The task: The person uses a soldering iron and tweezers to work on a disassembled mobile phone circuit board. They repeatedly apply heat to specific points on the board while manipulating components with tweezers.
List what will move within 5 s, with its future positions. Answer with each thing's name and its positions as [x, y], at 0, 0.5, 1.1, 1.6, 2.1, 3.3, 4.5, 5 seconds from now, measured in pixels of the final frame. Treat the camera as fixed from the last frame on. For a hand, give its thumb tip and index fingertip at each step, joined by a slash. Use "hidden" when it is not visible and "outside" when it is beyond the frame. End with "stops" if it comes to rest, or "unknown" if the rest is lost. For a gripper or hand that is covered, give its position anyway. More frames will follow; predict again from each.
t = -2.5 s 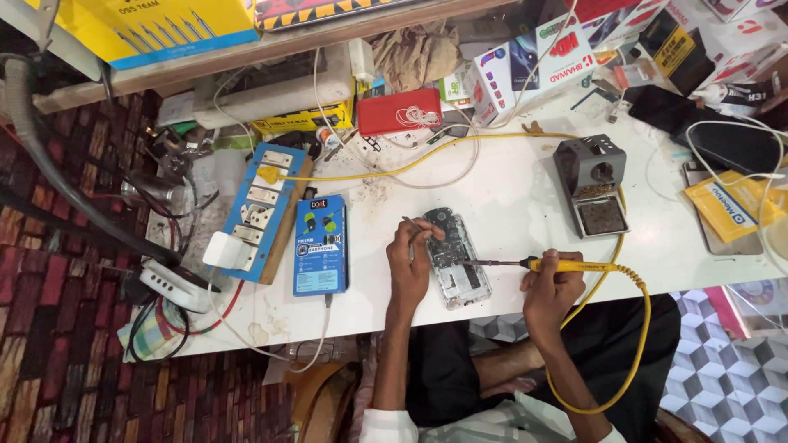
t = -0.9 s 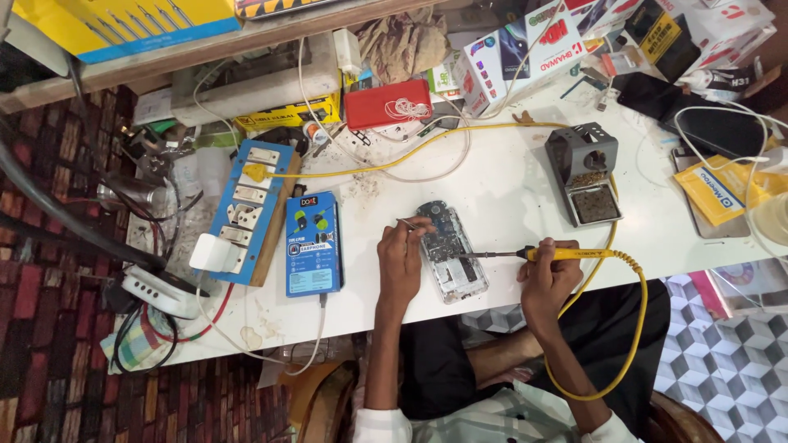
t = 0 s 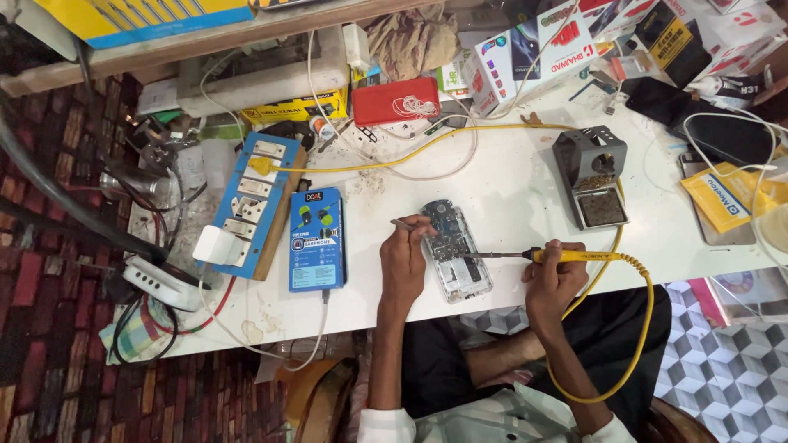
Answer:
left hand: [417, 225]/[425, 219] [423, 230]/[430, 222] [427, 230]/[431, 230] [430, 233]/[434, 237] stops

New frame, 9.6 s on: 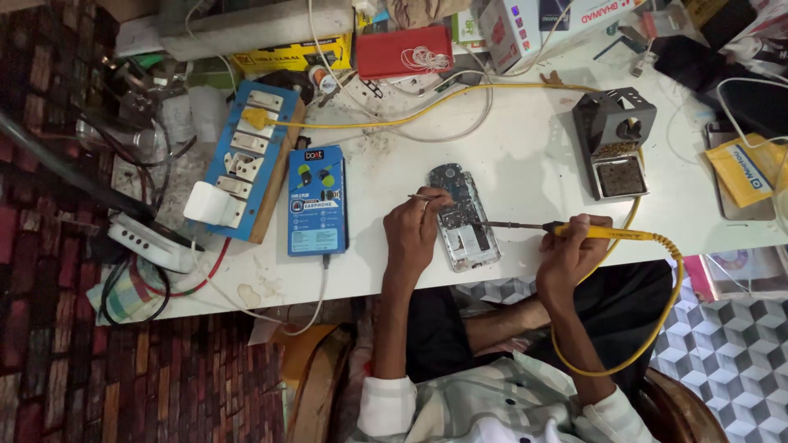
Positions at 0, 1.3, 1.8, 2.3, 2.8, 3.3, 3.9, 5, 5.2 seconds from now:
yellow soldering iron: [568, 229] [568, 232] [571, 231] [572, 228] [572, 225] [590, 222] [585, 225] [573, 227] [571, 226]
metal tweezers: [428, 199] [429, 198] [428, 197] [425, 198] [420, 189] [414, 183] [409, 157] [415, 173] [424, 175]
left hand: [440, 195]/[445, 199] [438, 196]/[444, 200] [434, 196]/[442, 200] [432, 197]/[443, 201] [430, 190]/[441, 190] [406, 174]/[425, 172] [414, 154]/[433, 159] [452, 185]/[421, 176] [457, 198]/[417, 175]
right hand: [584, 216]/[574, 224] [587, 219]/[576, 226] [588, 219]/[579, 225] [595, 216]/[581, 218] [579, 216]/[574, 222] [612, 213]/[586, 213] [596, 210]/[581, 224] [578, 213]/[567, 225] [577, 210]/[566, 223]

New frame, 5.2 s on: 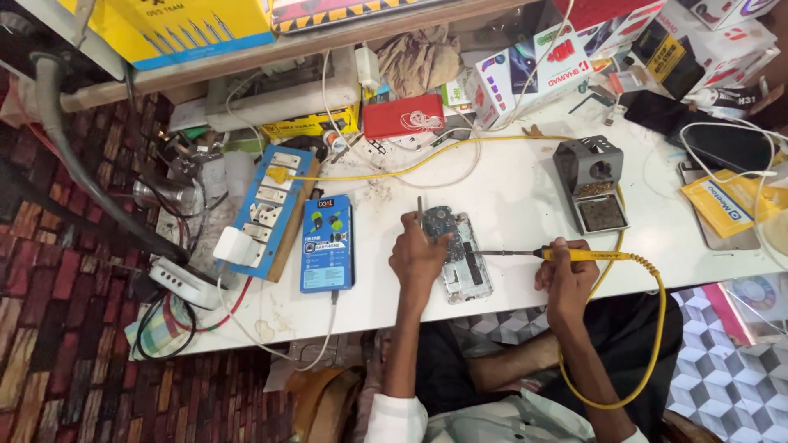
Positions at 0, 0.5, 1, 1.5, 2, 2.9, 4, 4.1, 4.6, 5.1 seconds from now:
yellow soldering iron: [557, 255] [553, 252] [550, 253] [548, 249] [550, 252] [563, 250] [549, 246] stops
metal tweezers: [421, 217] [410, 221] [420, 220] [427, 231] [421, 228] [429, 232] stops
left hand: [452, 235]/[415, 217] [433, 217]/[405, 218] [436, 238]/[419, 225] [429, 222]/[433, 220] [426, 224]/[431, 222] [433, 231]/[439, 230] stops
right hand: [560, 240]/[552, 252] [559, 238]/[550, 252] [550, 239]/[546, 252] [548, 237]/[545, 249] [551, 239]/[549, 250] [574, 233]/[568, 248] [555, 234]/[549, 241] stops

